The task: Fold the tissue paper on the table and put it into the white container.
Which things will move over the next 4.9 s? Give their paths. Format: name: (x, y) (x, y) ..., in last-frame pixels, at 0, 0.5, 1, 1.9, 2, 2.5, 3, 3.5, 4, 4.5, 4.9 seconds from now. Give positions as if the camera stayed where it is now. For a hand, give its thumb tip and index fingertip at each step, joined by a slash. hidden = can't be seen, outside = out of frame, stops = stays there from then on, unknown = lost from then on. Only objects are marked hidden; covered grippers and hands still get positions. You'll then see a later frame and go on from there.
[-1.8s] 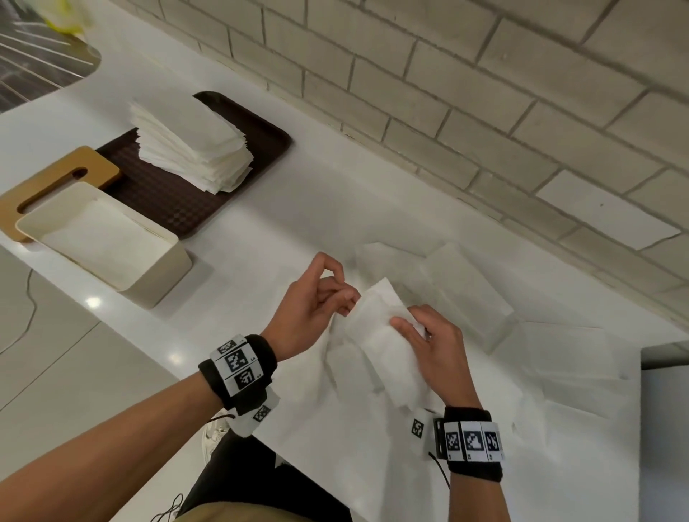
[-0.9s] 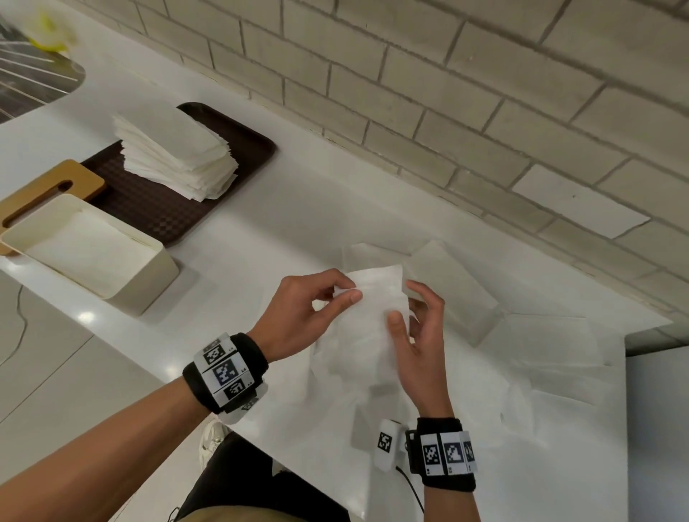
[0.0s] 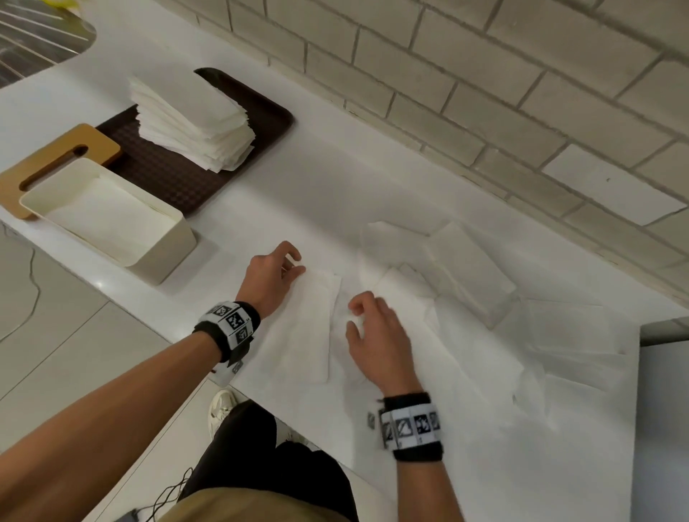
white tissue sheet: (305, 326) (292, 364) (292, 364) hidden hidden hidden hidden hidden hidden hidden hidden
white folded tissues: (393, 296) (360, 305) (306, 279) (303, 310) (306, 320) (292, 298) (145, 192) (74, 198) (101, 211) stops
white tissue sheet: hidden hidden hidden (404, 307) (404, 307) (404, 307) hidden hidden hidden (389, 293) (374, 257)
left hand: (301, 266)/(294, 262) (343, 292)/(337, 272) (293, 220)/(290, 245) (297, 265)/(286, 267) (298, 276)/(287, 275) (293, 295)/(275, 298) (126, 167)/(111, 154) (59, 191)/(52, 170) (167, 226)/(116, 179) (337, 297)/(332, 280) (363, 269)/(350, 224)
right hand: (352, 327)/(349, 310) (367, 307)/(371, 301) (328, 300)/(347, 281) (324, 326)/(336, 352) (316, 333)/(329, 352) (298, 302)/(304, 305) (210, 239)/(237, 210) (130, 228)/(122, 210) (295, 252)/(294, 245) (398, 291)/(409, 282) (390, 259)/(411, 235)

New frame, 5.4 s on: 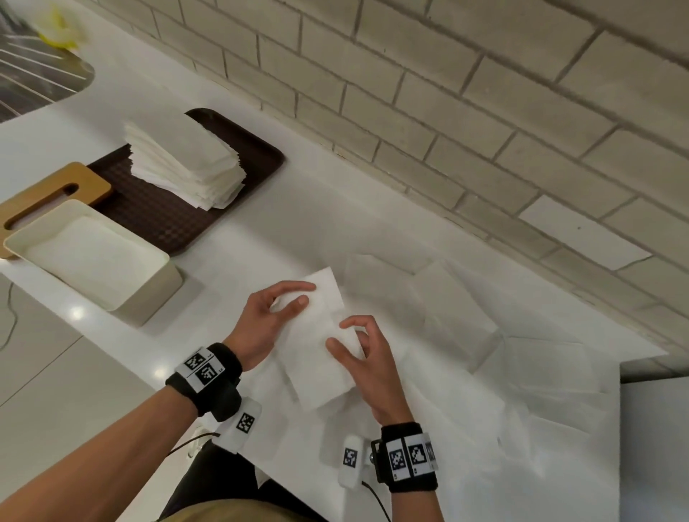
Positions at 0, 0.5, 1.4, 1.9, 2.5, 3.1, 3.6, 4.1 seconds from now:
white tissue sheet: (315, 339) (306, 355) (296, 321) (180, 266) (44, 250) (11, 236) (11, 236) hidden
white tissue sheet: hidden hidden hidden hidden (278, 338) (279, 338) (124, 285) (100, 254)
left hand: (306, 298)/(312, 289) (287, 306)/(281, 316) (279, 277)/(290, 286) (198, 235)/(201, 231) (53, 224)/(39, 225) (143, 285)/(137, 273) (54, 218)/(162, 244) (73, 218)/(60, 172)
right hand: (327, 343)/(346, 324) (326, 329)/(333, 319) (330, 296)/(316, 284) (229, 283)/(241, 260) (122, 257)/(122, 255) (306, 328)/(308, 324) (156, 307)/(136, 277) (132, 256)/(129, 232)

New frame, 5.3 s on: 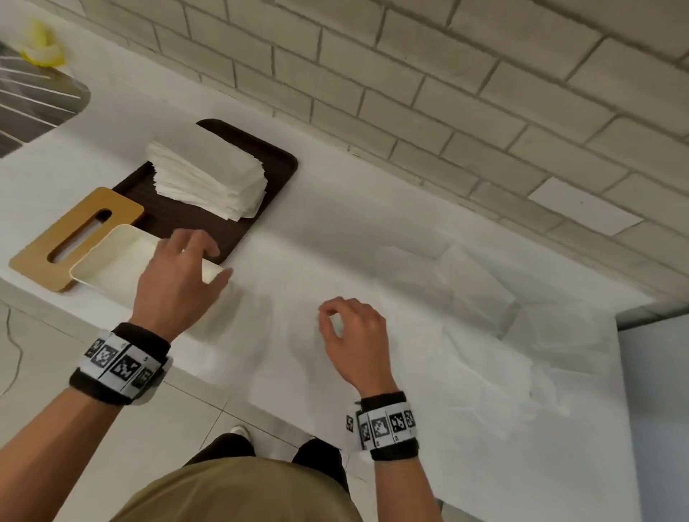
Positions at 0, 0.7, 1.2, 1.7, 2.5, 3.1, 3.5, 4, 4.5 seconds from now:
white tissue sheet: (407, 269) (417, 285) (404, 362) hidden hidden hidden hidden hidden hidden
white tissue sheet: (484, 361) (483, 345) (487, 336) (410, 362) (420, 362) (421, 358) (435, 354) hidden hidden
white folded tissues: (476, 287) (476, 287) (476, 287) (476, 287) (485, 272) (456, 340) (510, 346) (402, 374) (418, 378)
left hand: (228, 275)/(210, 255) (417, 310)/(388, 293) (379, 334)/(382, 343) (379, 330)/(375, 344) (383, 350)/(363, 314) (388, 346)/(391, 342) (389, 338)/(401, 336) (375, 328)/(395, 341) (384, 333)/(371, 356)
right hand: (325, 316)/(321, 313) (470, 350)/(481, 339) (464, 315)/(464, 311) (396, 338)/(399, 337) (501, 240)/(493, 236) (481, 330)/(482, 335) (534, 305)/(533, 314) (419, 346)/(418, 356) (432, 369)/(452, 381)

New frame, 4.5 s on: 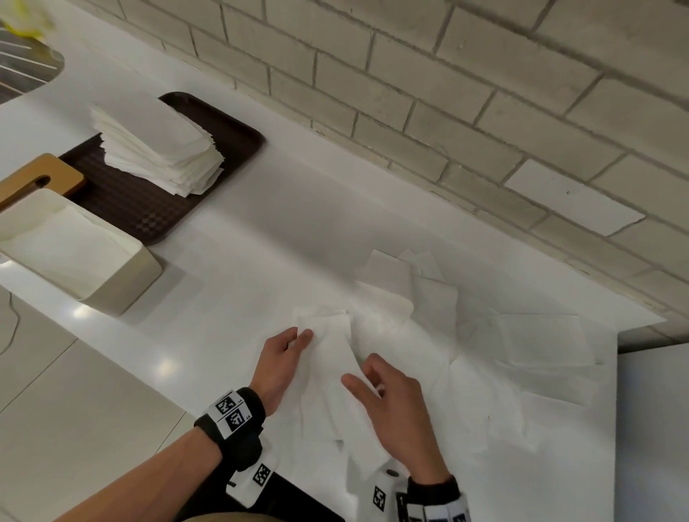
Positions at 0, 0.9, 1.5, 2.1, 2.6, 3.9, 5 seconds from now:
white folded tissues: (339, 382) (318, 390) (324, 373) (289, 300) (66, 231) (74, 248) (74, 248)
white tissue sheet: hidden hidden hidden hidden hidden (358, 293) (316, 377)
left hand: (312, 327)/(302, 352) (301, 327)/(321, 338) (323, 340)/(311, 359) (289, 307)/(265, 266) (23, 185)/outside (323, 305)/(311, 263) (314, 318)/(327, 333)
right hand: (345, 373)/(366, 390) (342, 357)/(339, 347) (328, 339)/(333, 330) (292, 304)/(311, 286) (91, 250)/(100, 207) (385, 279)/(381, 285) (363, 318)/(379, 307)

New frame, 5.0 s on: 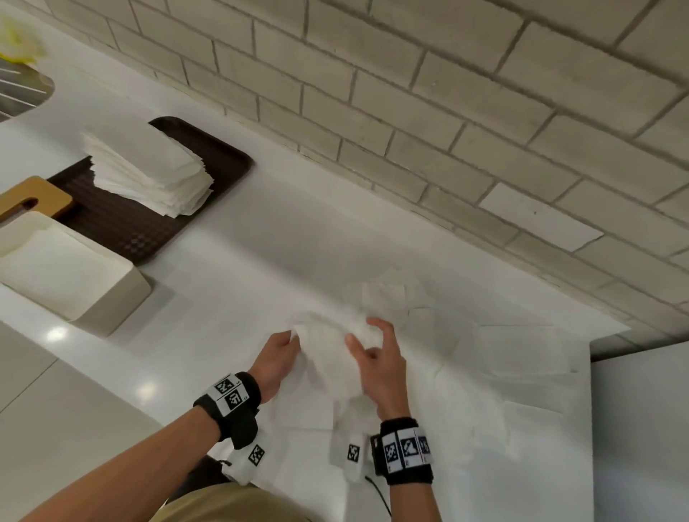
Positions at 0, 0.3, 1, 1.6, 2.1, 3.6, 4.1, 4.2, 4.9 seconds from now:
white folded tissues: (332, 355) (347, 352) (325, 382) (307, 365) (335, 381) (243, 295) (258, 305) (266, 304) (298, 317)
white tissue sheet: hidden hidden hidden hidden hidden (312, 350) (321, 356) (339, 341) hidden
left hand: (302, 335)/(315, 349) (304, 337)/(318, 349) (322, 346)/(325, 346) (308, 338)/(306, 331) (326, 321)/(338, 336) (228, 270)/(230, 269) (245, 284)/(250, 285) (249, 283)/(259, 287) (285, 285)/(299, 289)
right hand: (350, 333)/(365, 322) (358, 327)/(358, 311) (356, 368)/(369, 349) (376, 376)/(397, 353) (345, 362)/(343, 336) (302, 370)/(301, 329) (324, 361)/(327, 346) (326, 337)/(328, 326) (308, 295)/(319, 294)

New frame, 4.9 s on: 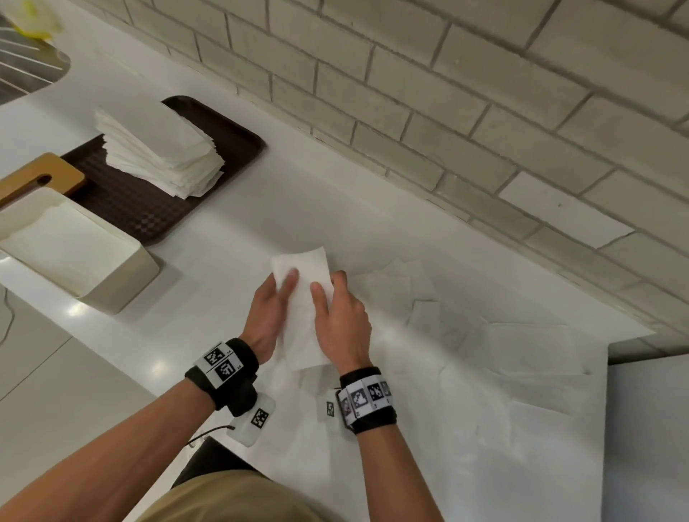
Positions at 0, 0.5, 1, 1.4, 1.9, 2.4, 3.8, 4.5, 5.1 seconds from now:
white folded tissues: (304, 305) (271, 294) (293, 304) (215, 261) (74, 212) (46, 238) hidden hidden hidden
white tissue sheet: hidden (320, 346) (299, 333) hidden hidden hidden hidden hidden hidden
white tissue sheet: (385, 296) (385, 296) hidden hidden hidden hidden (382, 284) (383, 296) (389, 253)
white tissue sheet: (428, 325) (428, 325) hidden hidden hidden hidden (426, 316) (445, 331) (392, 287)
left hand: (292, 272)/(306, 276) (261, 274)/(259, 270) (267, 263)/(287, 268) (182, 224)/(214, 217) (62, 186)/(87, 175) (17, 215)/outside (386, 309)/(381, 271) (379, 283)/(376, 270) (377, 263)/(383, 249)
right hand: (314, 282)/(326, 282) (329, 342)/(346, 345) (286, 306)/(287, 283) (202, 228)/(207, 209) (42, 193)/(113, 138) (94, 249)/(89, 225) (416, 323)/(425, 322) (435, 314)/(435, 312) (355, 298)/(387, 265)

